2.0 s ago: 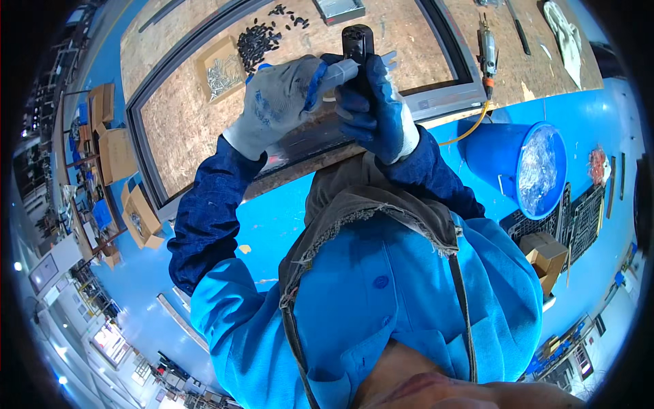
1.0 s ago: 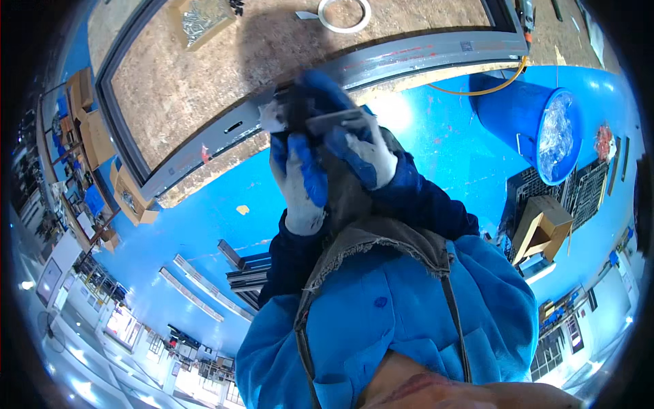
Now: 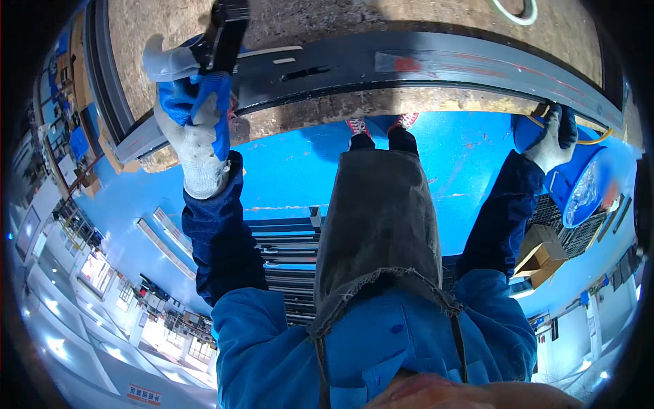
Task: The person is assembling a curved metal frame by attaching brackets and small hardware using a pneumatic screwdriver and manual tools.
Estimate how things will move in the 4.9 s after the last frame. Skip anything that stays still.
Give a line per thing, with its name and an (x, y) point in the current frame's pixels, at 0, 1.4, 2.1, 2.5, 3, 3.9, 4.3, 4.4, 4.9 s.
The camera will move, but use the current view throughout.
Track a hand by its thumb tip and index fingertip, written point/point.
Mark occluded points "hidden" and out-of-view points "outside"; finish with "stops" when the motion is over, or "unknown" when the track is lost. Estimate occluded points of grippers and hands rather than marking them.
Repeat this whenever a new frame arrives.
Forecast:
black window handle with plastic-wrapped grip: (209, 46) (285, 65) (302, 66) (304, 59) (298, 64) (309, 58) (307, 66) (308, 66) (312, 63)
left hand: (210, 78)/(190, 50) (277, 94)/(263, 43) (292, 98)/(280, 50) (307, 90)/(293, 40) (317, 98)/(289, 51) (317, 93)/(298, 48) (317, 102)/(295, 55) stops

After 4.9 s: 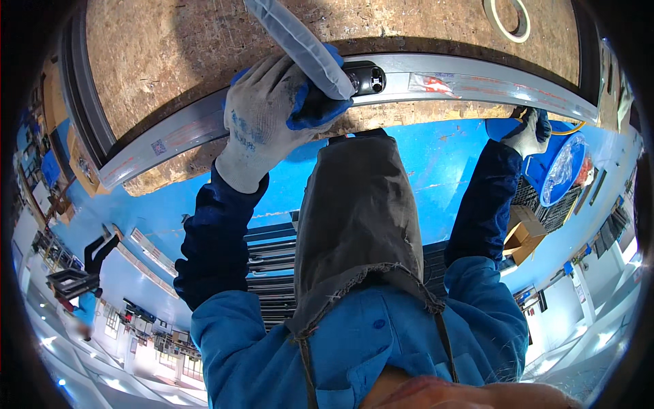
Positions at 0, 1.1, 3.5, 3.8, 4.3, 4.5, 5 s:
black window handle with plastic-wrapped grip: (329, 77) (307, 61) outside outside outside hidden hidden
right hand: (530, 107)/(536, 111) (464, 124)/(493, 110) outside unknown

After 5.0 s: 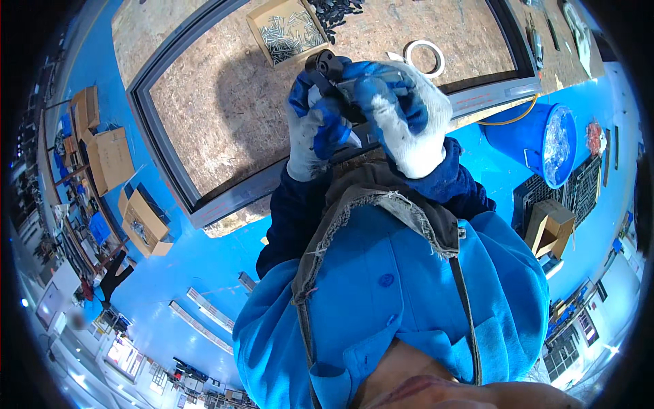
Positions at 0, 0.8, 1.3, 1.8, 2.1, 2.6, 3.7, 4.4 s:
black window handle with plastic-wrapped grip: (331, 87) (334, 100) (339, 104) (342, 101) (344, 105) (343, 96) (341, 114) (312, 184)
forked metal plate: (366, 80) (368, 97) (375, 101) (387, 101) (381, 100) (384, 104) (339, 87) (341, 174)
left hand: (327, 103)/(327, 65) (329, 112)/(340, 79) (333, 127)/(337, 80) (350, 128)/(351, 79) (349, 123)/(350, 85) (350, 116)/(345, 87) (297, 82)/(336, 77) (310, 188)/(317, 173)
right hand: (369, 98)/(370, 74) (368, 112)/(370, 83) (377, 126)/(376, 88) (385, 130)/(390, 91) (383, 127)/(381, 95) (373, 131)/(384, 91) (351, 150)/(365, 109) (361, 174)/(358, 154)

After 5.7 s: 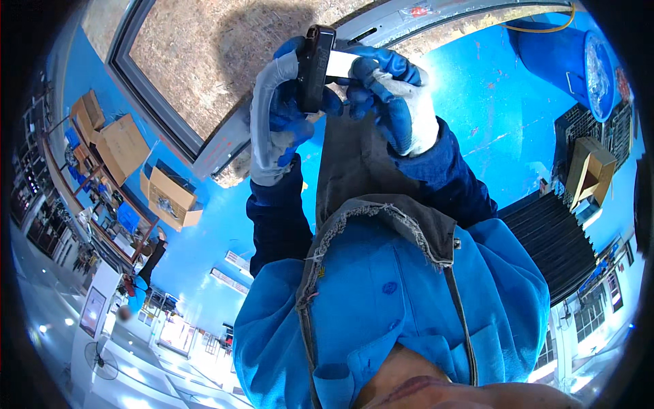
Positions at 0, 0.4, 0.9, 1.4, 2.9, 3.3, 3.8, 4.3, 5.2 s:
black window handle with plastic-wrapped grip: (302, 70) (324, 66) (392, 78) (394, 71) (330, 53) (328, 48) (307, 40) (336, 43) (351, 51)
forked metal plate: (343, 64) (345, 79) (417, 100) (418, 102) (370, 73) (364, 67) (338, 57) hidden hidden
left hand: (326, 109)/(305, 58) (321, 85)/(327, 60) (341, 69)/(408, 89) (371, 87)/(395, 77) (309, 64)/(333, 54) (310, 64)/(320, 51) (285, 61)/(291, 45) (287, 45)/(326, 32) (367, 61)/(347, 34)
right hand: (361, 71)/(348, 63) (361, 103)/(366, 64) (450, 84)/(439, 28) (434, 69)/(429, 45) (393, 124)/(376, 5) (426, 47)/(414, 6) (478, 49)/(484, 37) (421, 27)/(432, 3) (391, 43)/(379, 17)

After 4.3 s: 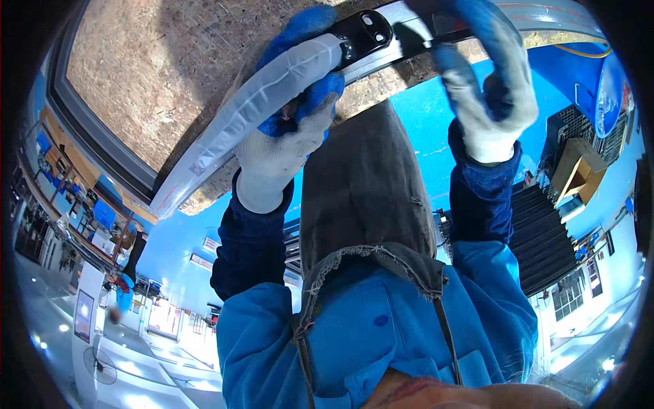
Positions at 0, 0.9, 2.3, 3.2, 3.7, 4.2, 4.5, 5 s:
black window handle with plastic-wrapped grip: (312, 59) (335, 75) (348, 63) (355, 72) (337, 64) (340, 62) stops
left hand: (229, 70)/(295, 37) (360, 88)/(331, 42) (350, 74)/(339, 33) (359, 82)/(357, 33) (348, 71)/(329, 32) (352, 66)/(331, 28) (356, 70)/(337, 30) (361, 73)/(343, 32)
right hand: (462, 53)/(489, 17) (403, 63)/(390, 20) (405, 60)/outside unknown

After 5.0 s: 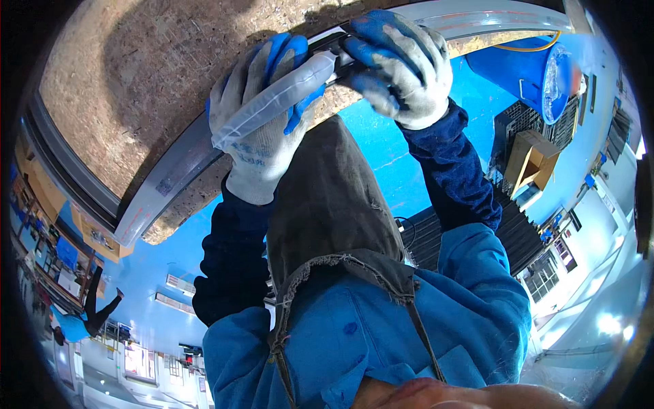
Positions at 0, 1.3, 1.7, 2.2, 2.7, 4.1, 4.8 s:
black window handle with plastic-wrapped grip: (305, 78) (296, 96) (303, 77) (310, 72) (305, 79) (306, 79) (304, 64)
pneumatic screwdriver with yellow hose: hidden hidden hidden outside outside outside (521, 77)
left hand: (318, 87)/(304, 50) (301, 98)/(300, 66) (310, 87)/(316, 57) (320, 80)/(318, 42) (312, 90)/(313, 51) (308, 87)/(302, 53) (312, 83)/(293, 44)

